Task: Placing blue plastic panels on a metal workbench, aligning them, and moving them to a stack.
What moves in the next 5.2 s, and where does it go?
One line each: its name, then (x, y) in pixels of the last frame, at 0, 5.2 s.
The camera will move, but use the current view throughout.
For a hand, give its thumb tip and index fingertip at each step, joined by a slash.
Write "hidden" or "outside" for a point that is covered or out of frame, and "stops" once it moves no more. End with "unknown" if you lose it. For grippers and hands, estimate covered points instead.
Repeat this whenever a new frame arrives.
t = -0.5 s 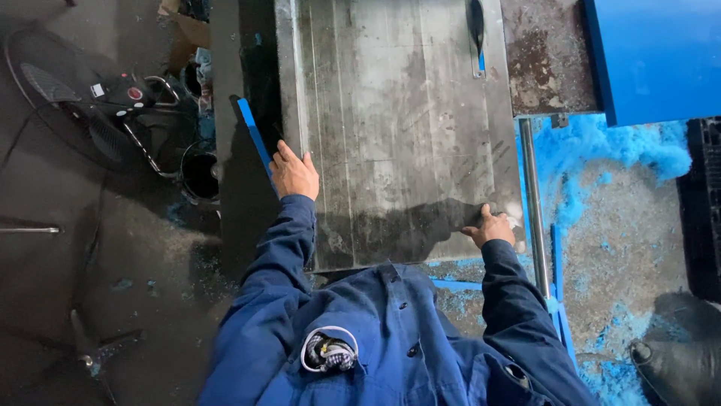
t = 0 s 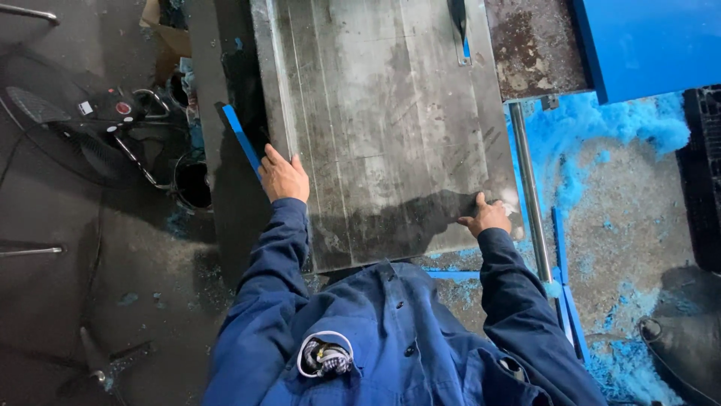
left hand: (295, 155)/(264, 144) (277, 104)/(264, 107)
right hand: (459, 222)/(481, 193) (371, 106)/(383, 86)

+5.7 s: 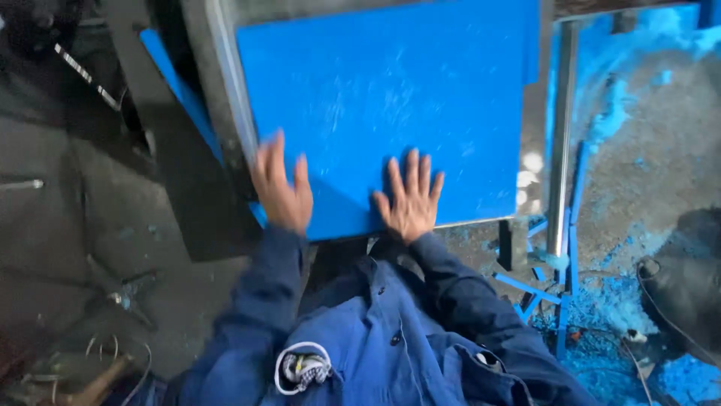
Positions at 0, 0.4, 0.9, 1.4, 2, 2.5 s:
blue plastic panel: (385, 118) (379, 153) (384, 152) (384, 156) (548, 138) outside
narrow blue plastic offcut strip: (532, 36) (532, 36) (575, 22) hidden hidden hidden
left hand: (304, 159)/(280, 135) (300, 228)/(277, 220) (297, 220)/(270, 211) (298, 204)/(270, 191) (421, 172)/(410, 169) (627, 19)/(589, 14)
right hand: (376, 193)/(394, 159) (523, 130)/(549, 115) (581, 102)/(582, 114) (490, 230)/(479, 230) (699, 190)/(684, 189) (623, 197)/(614, 188)

